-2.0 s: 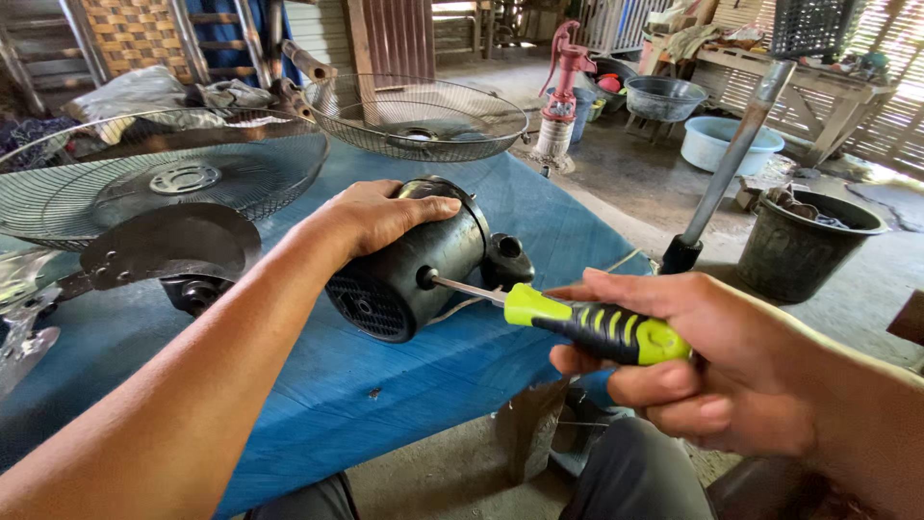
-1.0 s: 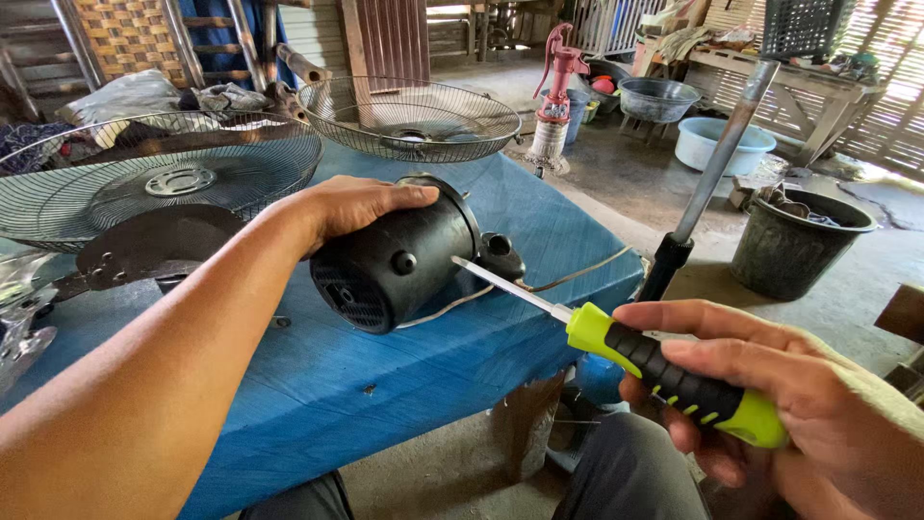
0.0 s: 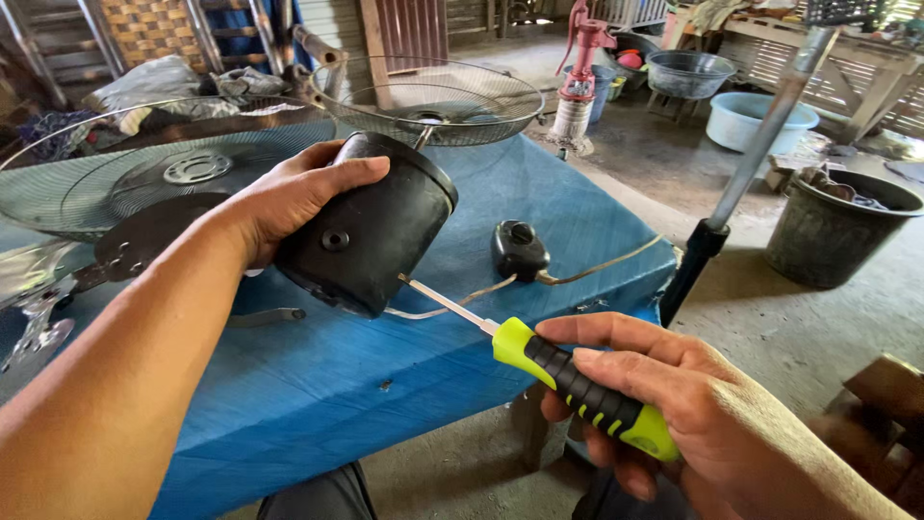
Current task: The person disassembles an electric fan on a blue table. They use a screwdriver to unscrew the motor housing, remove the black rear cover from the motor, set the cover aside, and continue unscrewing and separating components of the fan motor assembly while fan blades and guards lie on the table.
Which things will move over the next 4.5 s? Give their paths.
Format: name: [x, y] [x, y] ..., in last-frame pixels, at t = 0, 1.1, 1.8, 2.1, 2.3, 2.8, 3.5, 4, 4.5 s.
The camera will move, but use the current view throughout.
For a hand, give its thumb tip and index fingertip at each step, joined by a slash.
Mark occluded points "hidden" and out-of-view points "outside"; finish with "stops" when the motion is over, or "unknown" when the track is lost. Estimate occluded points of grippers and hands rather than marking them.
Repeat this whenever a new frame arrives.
green and black screwdriver: [552, 363] [562, 322] [600, 292] [588, 260] [595, 230] [455, 182] hidden hidden hidden
black motor rear cover: [368, 228] [352, 170] [364, 115] [369, 150] [374, 183] [369, 220] [376, 244] [384, 244] [394, 245]
metal fan motor assembly: [404, 156] [266, 109] [250, 46] [276, 75] [294, 104] [309, 143] [336, 163] [340, 165] [345, 167]
left hand: [381, 168]/[361, 155] [263, 125]/[257, 161] [253, 61]/[264, 127] [290, 85]/[265, 141] [297, 102]/[275, 151] [323, 144]/[280, 183] [365, 171]/[292, 197] [371, 170]/[286, 197] [378, 185]/[272, 209]
right hand: [582, 360]/[555, 346] [608, 329]/[580, 295] [675, 297]/[624, 254] [661, 271]/[594, 224] [645, 235]/[613, 201] [451, 221]/[441, 197] [398, 241]/[409, 227] [406, 249]/[422, 231] [400, 259]/[425, 196]

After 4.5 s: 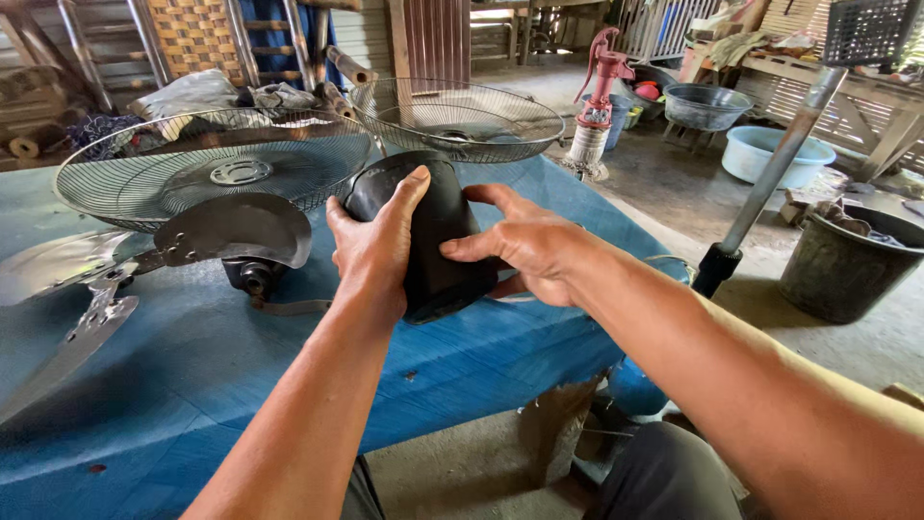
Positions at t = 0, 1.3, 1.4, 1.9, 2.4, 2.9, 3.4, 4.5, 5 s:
black motor rear cover: [433, 238] [410, 237] [414, 240] [429, 236] [426, 238] [426, 244] [442, 260] [477, 239] [482, 229]
metal fan motor assembly: [393, 166] [346, 184] [344, 189] [352, 207] [347, 206] [349, 217] [367, 220] [386, 225] [385, 217]
left hand: [424, 182]/[322, 202] [350, 141]/[363, 185] [377, 164]/[386, 191] [341, 165]/[365, 182] [333, 169]/[361, 182] [326, 179]/[366, 190] [347, 175]/[385, 192] [371, 162]/[407, 190] [361, 155]/[399, 180]
right hand: [442, 248]/[462, 196] [423, 271]/[472, 207] [427, 270]/[469, 208] [476, 233]/[506, 191] [467, 227]/[516, 177] [444, 268]/[490, 194] [463, 300]/[503, 222] [561, 165]/[502, 229] [535, 208]/[534, 204]

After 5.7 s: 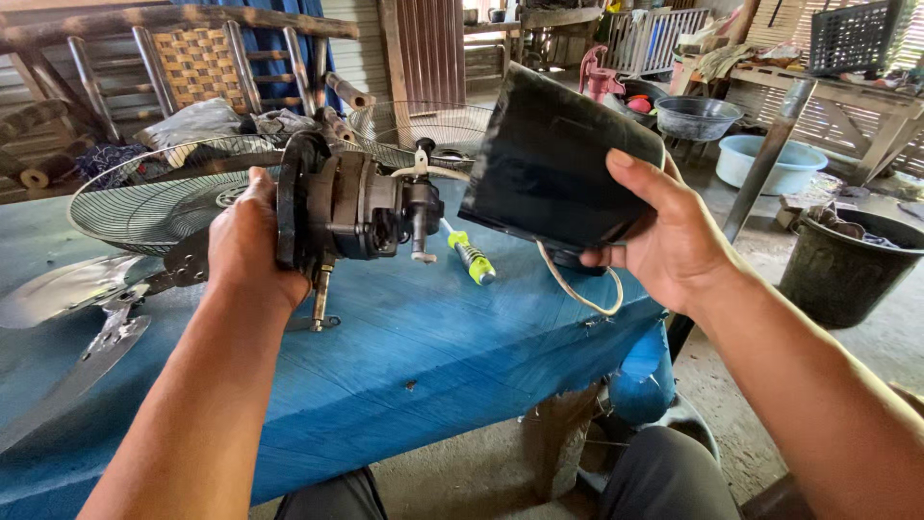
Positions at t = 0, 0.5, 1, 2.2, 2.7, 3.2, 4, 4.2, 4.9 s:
black motor rear cover: [560, 166] [548, 193] [655, 113] [575, 130] [553, 218] [565, 242] [562, 236] [563, 235] [562, 226]
metal fan motor assembly: [354, 207] [341, 162] [368, 60] [354, 39] [391, 181] [420, 265] [419, 271] [423, 271] [435, 282]
white power cord: [575, 295] [575, 295] [575, 295] [575, 295] [575, 295] [575, 295] [575, 295] [575, 295] [616, 300]
left hand: [254, 170]/[289, 173] [216, 112]/[258, 130] outside/[251, 8] outside [279, 121]/[301, 140] [342, 221]/[349, 241] [361, 208]/[305, 218] [384, 214]/[309, 194] [466, 251]/[472, 225]
right hand: [620, 159]/[591, 154] [606, 254]/[602, 166] [688, 216]/[664, 111] [580, 257]/[693, 76] [580, 284]/[623, 184] [621, 216]/[632, 217] [610, 163]/[597, 206] [613, 165]/[599, 211] [618, 157]/[603, 196]

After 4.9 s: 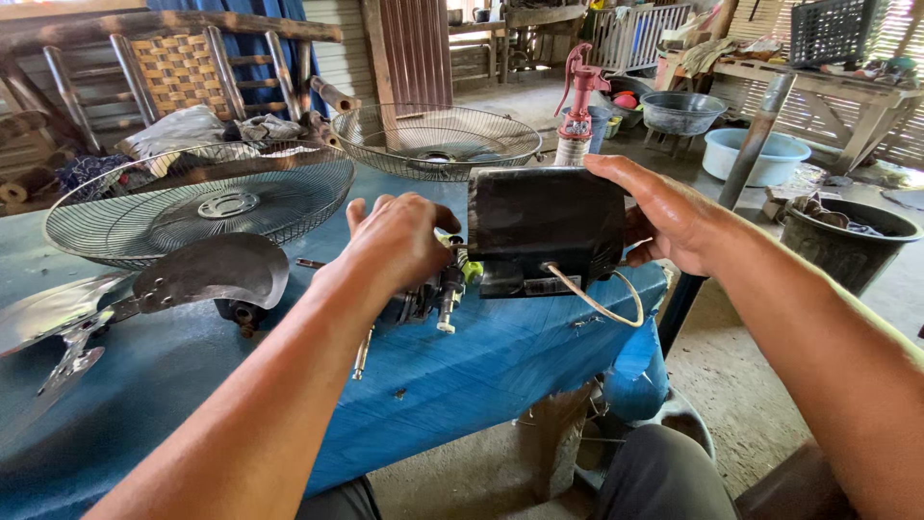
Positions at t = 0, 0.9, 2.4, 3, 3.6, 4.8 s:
black motor rear cover: [546, 231] [547, 232] [477, 142] [491, 105] [457, 96] [412, 155]
small black switch box: [580, 263] [580, 263] [580, 263] [588, 244] [547, 233] hidden
white power cord: [599, 308] [601, 315] [594, 194] [572, 129] [534, 117] [438, 176]
left hand: [448, 259]/[454, 232] [439, 245]/[436, 233] [508, 118]/[488, 128] [519, 65]/[488, 95] [486, 51]/[432, 70] [418, 99]/[393, 142]
right hand: [598, 161]/[586, 199] [600, 167]/[586, 201] [603, 189]/[589, 198] [587, 156]/[591, 139] [540, 151]/[547, 116] [446, 196]/[432, 192]

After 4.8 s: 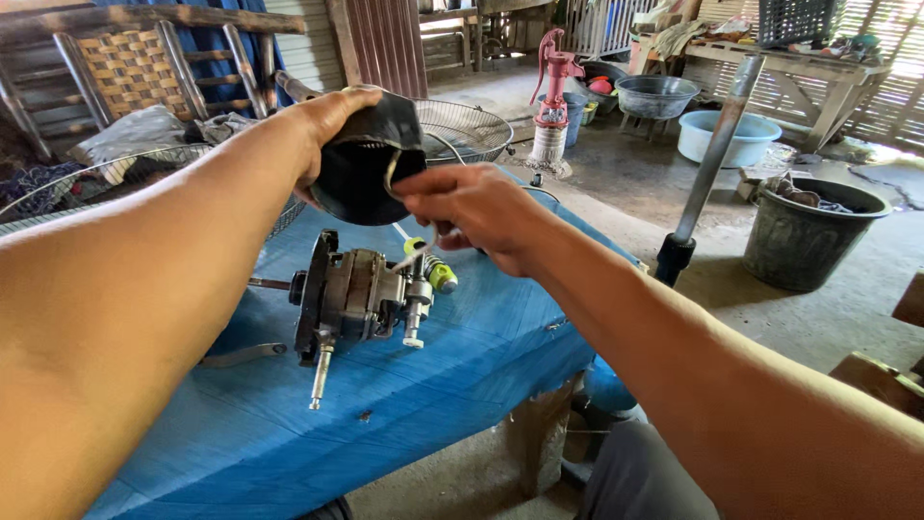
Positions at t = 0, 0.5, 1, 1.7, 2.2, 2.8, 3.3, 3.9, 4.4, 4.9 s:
black motor rear cover: [368, 159] [399, 197] [361, 238] stops
metal fan motor assembly: [360, 295] [360, 295] [360, 295] [378, 292] [373, 280] [347, 296] [335, 301] [334, 311] [346, 321] [369, 328]
small black switch box: hidden hidden [519, 222] [519, 222] [519, 222] [564, 225] [543, 231] [483, 246] stops
white power cord: [397, 181] [422, 219] [462, 216] stops
left hand: [377, 97]/[355, 144] [440, 152]/[400, 170] [344, 185]/[312, 223] [363, 245]/[334, 252] [307, 226]/[357, 252] [324, 296]/[386, 290] [308, 303]/[373, 297] [298, 303]/[372, 298] [307, 308]/[367, 303] [309, 293]/[363, 293]
right hand: [408, 202]/[394, 197] [416, 206]/[405, 202] [490, 238]/[482, 232] [484, 289]/[478, 289] [506, 247]/[478, 272] [546, 232]/[576, 215] [475, 215]/[480, 216] [505, 218]/[499, 228] [323, 243]/[347, 233] [387, 255]/[382, 242]

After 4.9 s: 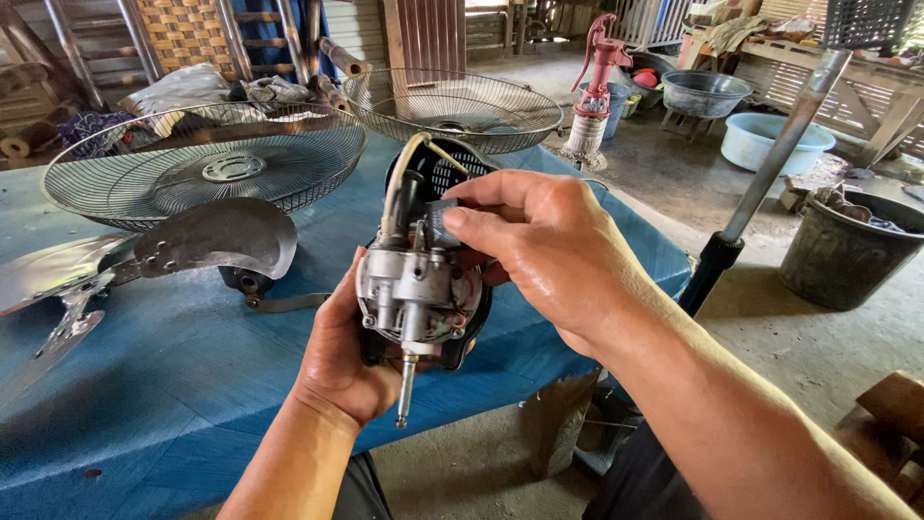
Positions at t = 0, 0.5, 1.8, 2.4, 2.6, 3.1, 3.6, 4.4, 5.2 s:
metal fan motor assembly: [419, 289] [434, 291] [441, 297] [444, 302] [446, 304] [427, 290] [379, 259] [369, 254] [363, 257]
left hand: [359, 250]/[411, 255] [368, 249]/[415, 256] [372, 252]/[422, 256] [375, 251]/[424, 260] [376, 255]/[426, 262] [358, 251]/[417, 257] [357, 265]/[406, 265] stops
right hand: [452, 214]/[443, 202] [485, 232]/[470, 218] [486, 248]/[466, 239] [497, 245]/[472, 241] [498, 248]/[472, 244] [514, 231]/[487, 221] [449, 301]/[440, 295] [432, 318]/[423, 290] [479, 313]/[483, 296]

